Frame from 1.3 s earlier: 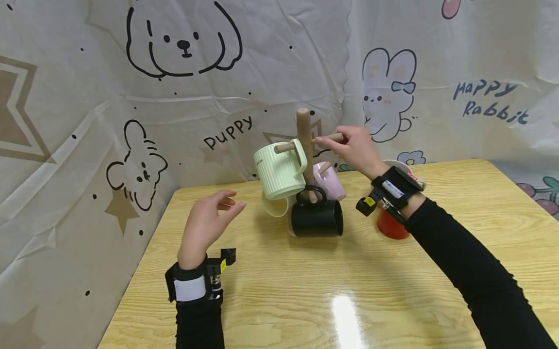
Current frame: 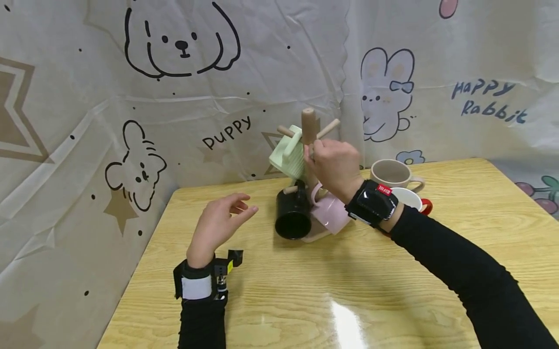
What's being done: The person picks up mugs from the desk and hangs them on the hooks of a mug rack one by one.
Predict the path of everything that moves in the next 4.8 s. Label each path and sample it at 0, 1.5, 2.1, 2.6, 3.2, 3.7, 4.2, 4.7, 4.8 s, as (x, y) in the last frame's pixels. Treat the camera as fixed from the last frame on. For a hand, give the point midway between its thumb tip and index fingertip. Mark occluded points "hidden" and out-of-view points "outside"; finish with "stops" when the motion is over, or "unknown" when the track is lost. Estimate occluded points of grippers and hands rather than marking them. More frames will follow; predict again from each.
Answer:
red mug: (409, 204) (409, 204) (397, 211) (397, 211) (397, 189) (344, 199) (298, 220) (293, 236) (295, 230)
left hand: (249, 203) (239, 204) (244, 206) (246, 208) (247, 208) (248, 208) (250, 209) (253, 193) (255, 187)
right hand: (307, 153) (414, 189) (408, 204) (414, 204) (418, 182) (374, 189) (332, 205) (324, 219) (326, 215)

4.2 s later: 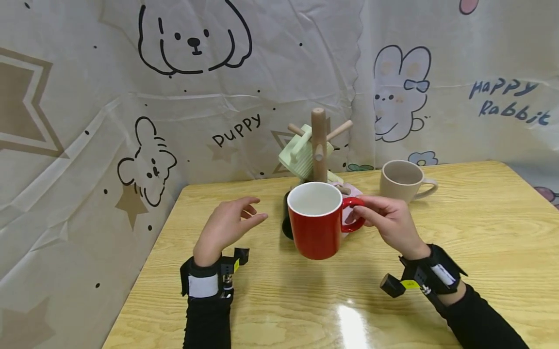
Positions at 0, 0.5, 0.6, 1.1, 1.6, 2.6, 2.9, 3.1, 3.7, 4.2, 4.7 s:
red mug: (315, 221) (308, 237) (311, 232) (312, 225) (311, 225) (299, 188) (303, 187) (304, 185) (311, 182) (315, 182) (317, 183)
left hand: (259, 207) (262, 191) (265, 186) (294, 191) (310, 203) (284, 173) (288, 172) (288, 171) (295, 173) (292, 177) (291, 177)
right hand: (343, 206) (335, 220) (336, 216) (339, 209) (339, 208) (365, 190) (363, 192) (361, 193) (356, 195) (351, 199) (349, 201)

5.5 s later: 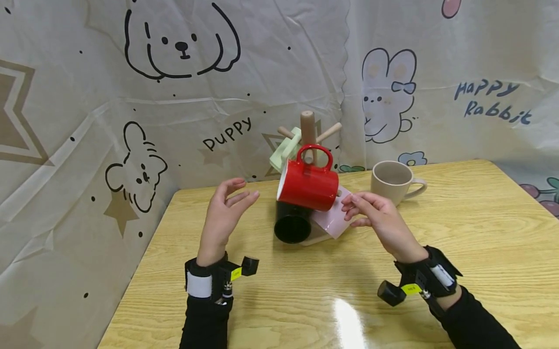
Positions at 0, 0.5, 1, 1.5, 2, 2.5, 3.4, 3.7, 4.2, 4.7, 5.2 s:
red mug: (308, 185) (308, 185) (308, 185) (308, 185) (308, 185) (294, 169) (289, 164) (288, 160) stops
left hand: (245, 187) (243, 212) (241, 213) (237, 214) (235, 215) (234, 215) (240, 215) stops
right hand: (338, 199) (341, 195) (341, 135) (319, 138) (325, 140) (331, 147) (320, 151) (313, 153) (307, 155) (338, 176) (387, 170)

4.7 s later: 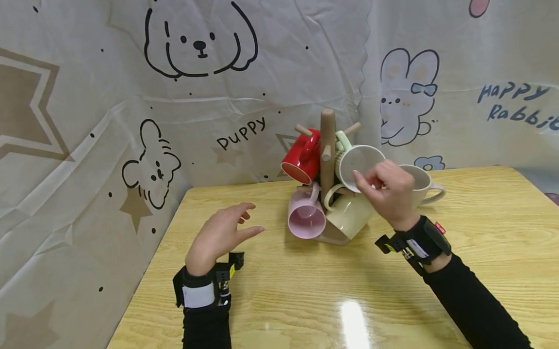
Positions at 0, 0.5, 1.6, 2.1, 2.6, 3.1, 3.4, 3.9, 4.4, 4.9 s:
beige-gray mug: (417, 183) (417, 183) (409, 188) (415, 182) (445, 155) (451, 151) (421, 167) (330, 217) (318, 222) (315, 226)
left hand: (254, 216) (255, 217) (256, 218) (256, 218) (256, 217) (256, 218) (256, 218) (259, 219) (260, 219) (286, 195)
right hand: (356, 179) (406, 174) (421, 189) (430, 182) (467, 156) (478, 148) (451, 157) (365, 198) (351, 205) (349, 207)

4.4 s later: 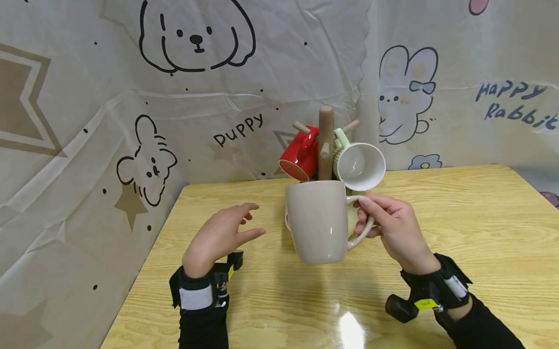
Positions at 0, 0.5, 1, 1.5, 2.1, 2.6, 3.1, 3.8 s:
beige-gray mug: (317, 221) (313, 225) (313, 224) (314, 224) (297, 193) (304, 189) (306, 185) (314, 184)
left hand: (257, 217) (284, 193) (304, 198) (304, 199) (280, 178) (285, 174) (287, 174) (296, 180)
right hand: (349, 203) (347, 205) (344, 204) (346, 202) (379, 188) (372, 192) (366, 197) (360, 200)

